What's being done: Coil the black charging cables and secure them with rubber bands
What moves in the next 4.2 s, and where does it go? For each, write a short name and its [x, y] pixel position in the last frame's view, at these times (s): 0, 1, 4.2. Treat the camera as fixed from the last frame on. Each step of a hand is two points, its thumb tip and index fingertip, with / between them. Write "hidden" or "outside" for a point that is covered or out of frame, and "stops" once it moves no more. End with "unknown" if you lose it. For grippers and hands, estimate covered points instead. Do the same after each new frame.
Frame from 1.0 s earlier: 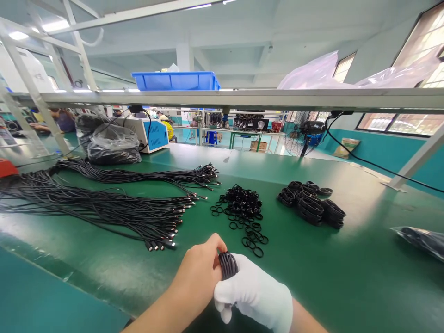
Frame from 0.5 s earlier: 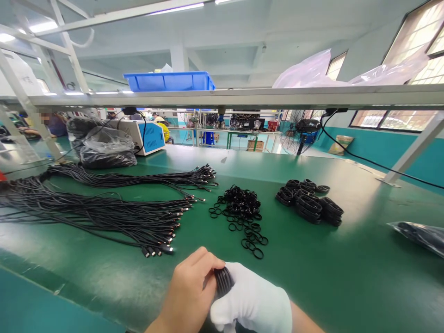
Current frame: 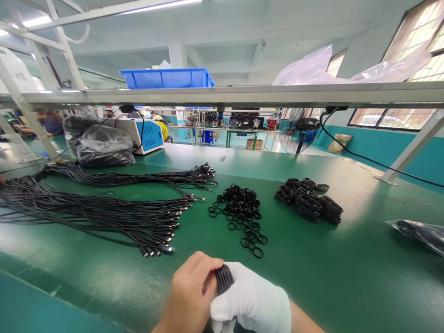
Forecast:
coiled black charging cable: [224, 280] [227, 271] [242, 262]
left hand: [209, 269]/[225, 269] [210, 255]/[218, 248] [224, 267]/[225, 282]
right hand: [213, 319]/[212, 311] [216, 301]/[211, 284] [241, 301]/[229, 256]

